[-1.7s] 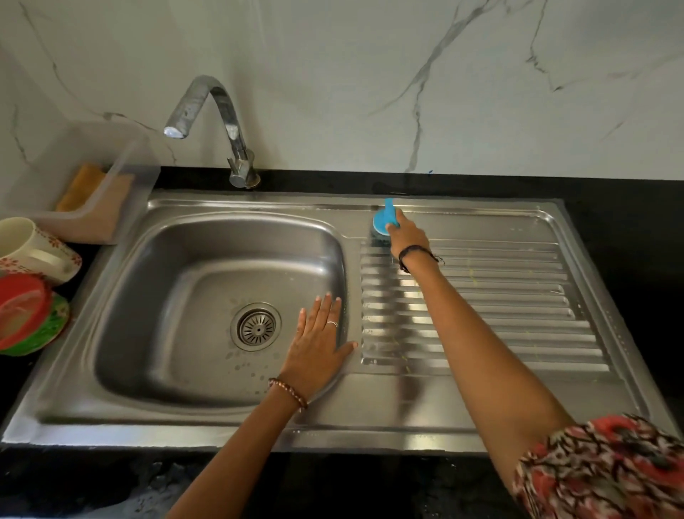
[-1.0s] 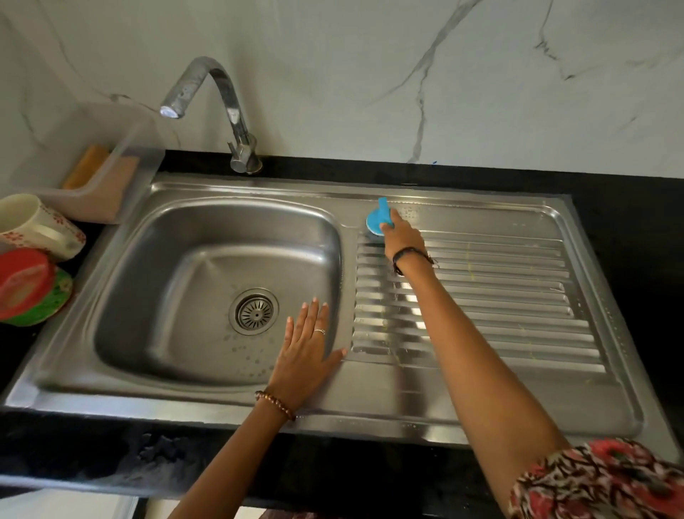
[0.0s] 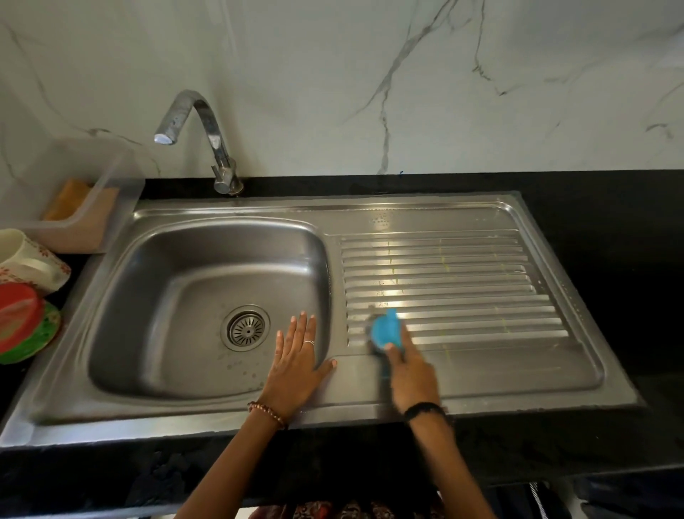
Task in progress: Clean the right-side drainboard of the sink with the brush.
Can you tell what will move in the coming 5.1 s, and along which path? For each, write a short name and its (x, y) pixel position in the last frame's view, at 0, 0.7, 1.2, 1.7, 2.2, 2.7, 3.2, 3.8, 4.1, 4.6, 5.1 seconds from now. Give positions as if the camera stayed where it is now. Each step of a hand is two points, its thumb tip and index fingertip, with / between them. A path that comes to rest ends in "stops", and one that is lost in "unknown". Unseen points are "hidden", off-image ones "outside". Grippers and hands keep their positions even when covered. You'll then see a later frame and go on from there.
blue scrub brush: (389, 331) (408, 335) (364, 317) (389, 298) (390, 281) (419, 259) (386, 249) (407, 223) (379, 227) (378, 220) (326, 287)
left hand: (335, 353)/(308, 308) (332, 349)/(304, 305) (332, 345)/(307, 300) (337, 343)/(312, 297) (337, 336)/(308, 292) (337, 331)/(307, 287) (350, 325)/(317, 283) (352, 314)/(317, 278) (356, 308)/(318, 274) (347, 322)/(305, 290) (337, 358)/(298, 316)
right hand: (392, 342)/(402, 319) (407, 338)/(417, 312) (372, 323)/(377, 297) (405, 295)/(409, 279) (396, 281)/(401, 266) (413, 265)/(418, 252) (389, 255)/(392, 245) (404, 230)/(409, 231) (392, 222)/(391, 226) (373, 220)/(377, 228) (327, 302)/(328, 279)

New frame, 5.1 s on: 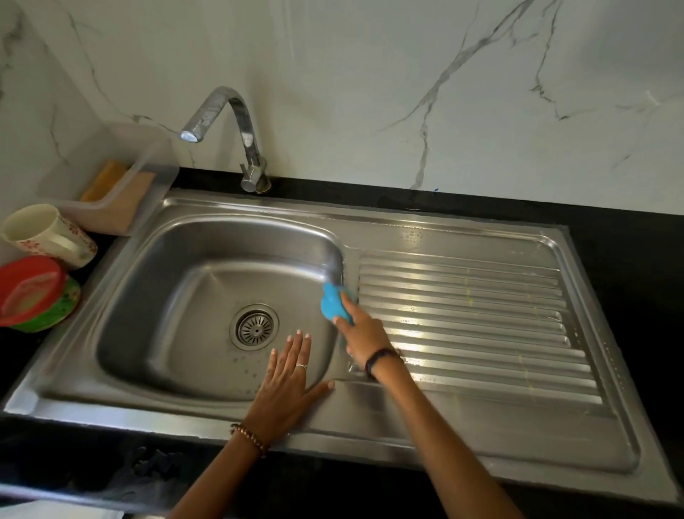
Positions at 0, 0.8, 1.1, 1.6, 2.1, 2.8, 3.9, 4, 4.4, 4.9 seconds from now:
blue scrub brush: (336, 305) (33, 261) (8, 278) outside (356, 275) (464, 361) (477, 253) (478, 249) (540, 418) (489, 256)
left hand: (333, 387)/(302, 331) outside/(23, 348) outside/(13, 328) outside/(13, 329) (267, 311)/(269, 326) (412, 352)/(395, 300) (426, 356)/(394, 307) (429, 364)/(395, 310) (450, 369)/(418, 316) (413, 359)/(378, 304)
right hand: (334, 321)/(340, 296) (36, 268)/(40, 257) (8, 276)/(22, 269) outside/(10, 269) (361, 294)/(372, 274) (466, 390)/(480, 359) (487, 258)/(490, 242) (486, 257)/(489, 240) (547, 431)/(549, 397) (491, 263)/(501, 250)

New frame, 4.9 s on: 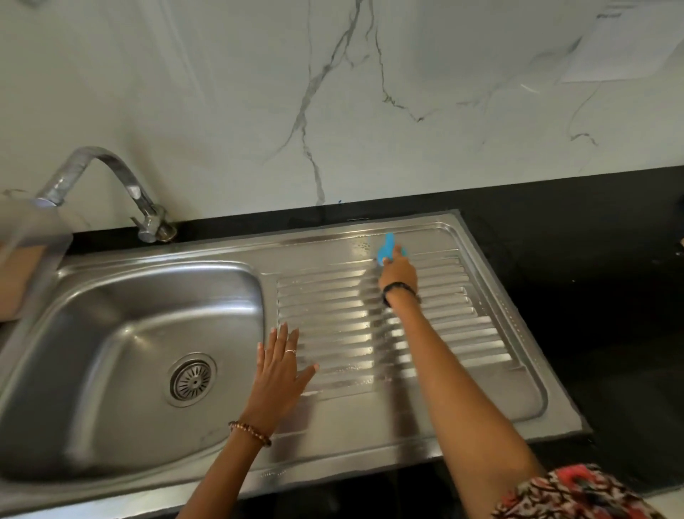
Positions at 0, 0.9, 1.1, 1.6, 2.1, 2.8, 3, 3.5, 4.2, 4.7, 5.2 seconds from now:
blue scrub brush: (388, 250) (357, 269) (423, 263) (422, 272) (416, 276) (322, 300) (388, 293) (376, 309) (390, 338) (390, 350) (415, 359)
left hand: (324, 366)/(293, 322) (318, 374)/(284, 324) (315, 384)/(285, 352) (320, 433)/(284, 362) (322, 436)/(286, 395) (322, 441)/(284, 383) (323, 430)/(287, 385) (322, 437)/(285, 383) (323, 462)/(282, 389) (328, 457)/(284, 387) (335, 462)/(288, 386)
right hand: (389, 256)/(398, 243) (374, 271)/(378, 254) (414, 272)/(424, 262) (426, 278)/(437, 266) (418, 282)/(424, 276) (326, 304)/(326, 286) (396, 294)/(397, 283) (395, 312)/(396, 293) (390, 347)/(399, 319) (378, 366)/(387, 333) (412, 369)/(421, 340)

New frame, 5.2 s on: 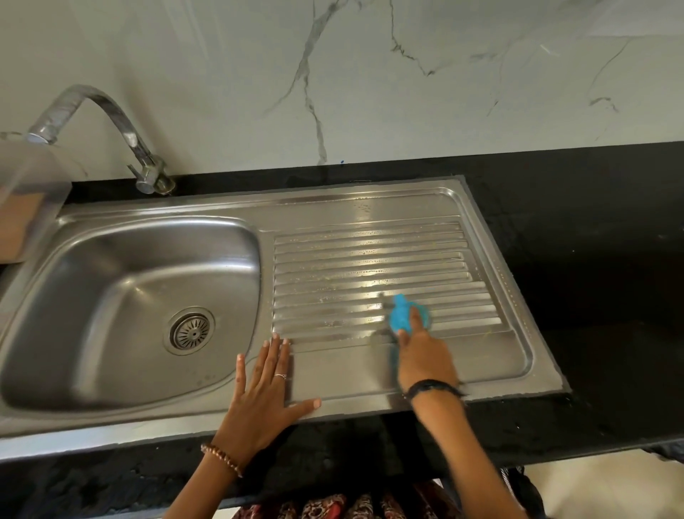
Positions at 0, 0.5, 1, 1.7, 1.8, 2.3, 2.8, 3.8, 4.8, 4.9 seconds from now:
blue scrub brush: (405, 316) (425, 328) (380, 335) (355, 319) (404, 307) (136, 298) outside (252, 242) (427, 223) (424, 204)
left hand: (321, 405)/(281, 336) (321, 401)/(285, 348) (315, 400)/(279, 352) (312, 405)/(271, 336) (307, 399)/(266, 335) (89, 393)/(53, 362) outside (188, 294)/(201, 292) (379, 293)/(357, 261) (377, 286)/(356, 256)
right hand: (401, 325)/(412, 299) (410, 339)/(421, 313) (383, 336)/(388, 317) (371, 322)/(379, 301) (399, 316)/(411, 297) (117, 321)/(122, 293) outside (262, 259)/(272, 230) (434, 230)/(439, 214) (431, 211)/(436, 196)

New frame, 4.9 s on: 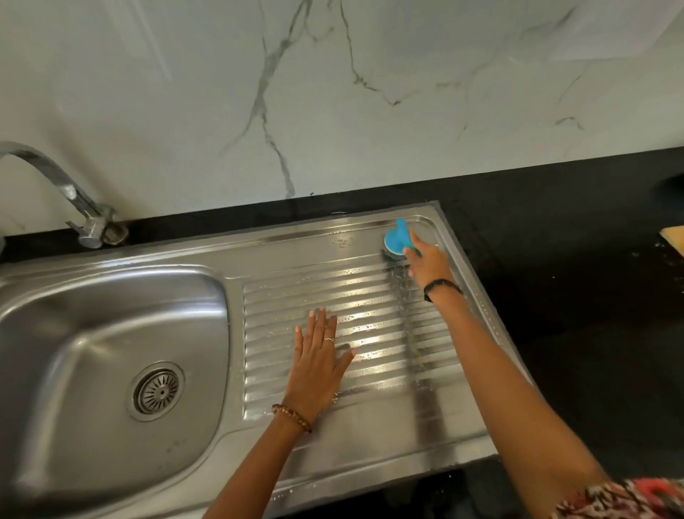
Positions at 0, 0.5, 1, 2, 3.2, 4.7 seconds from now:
blue scrub brush: (401, 240) (445, 335) (391, 256) (357, 282) (420, 293) (471, 342)
left hand: (356, 350)/(332, 306) (365, 338)/(341, 299) (362, 342)/(323, 296) (356, 406)/(321, 361) (352, 443)/(321, 409) (354, 493)/(315, 394)
right hand: (408, 248)/(412, 230) (449, 359)/(454, 332) (386, 271)/(394, 256) (373, 297)/(373, 278) (440, 306)/(442, 292) (477, 358)/(482, 339)

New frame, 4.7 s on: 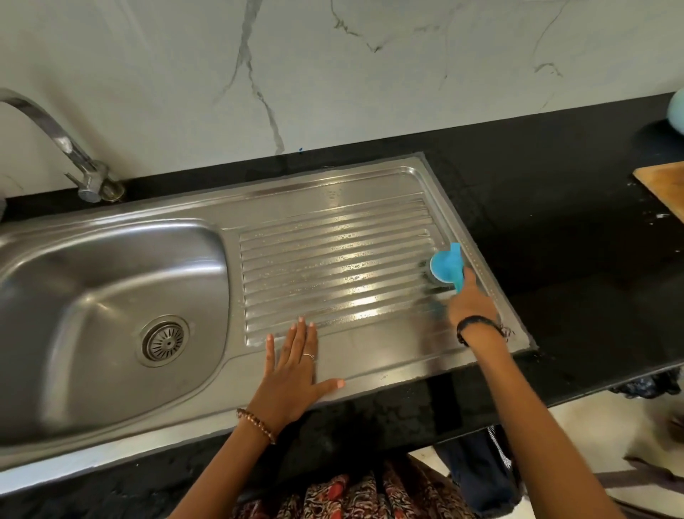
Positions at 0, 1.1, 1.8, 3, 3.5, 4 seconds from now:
blue scrub brush: (450, 266) (475, 309) (423, 204) outside outside outside
left hand: (345, 384)/(309, 319) (374, 366)/(337, 296) (357, 339)/(316, 284) outside outside outside
right hand: (455, 278)/(461, 265) (476, 332)/(487, 297) (431, 218)/(433, 206) outside outside outside

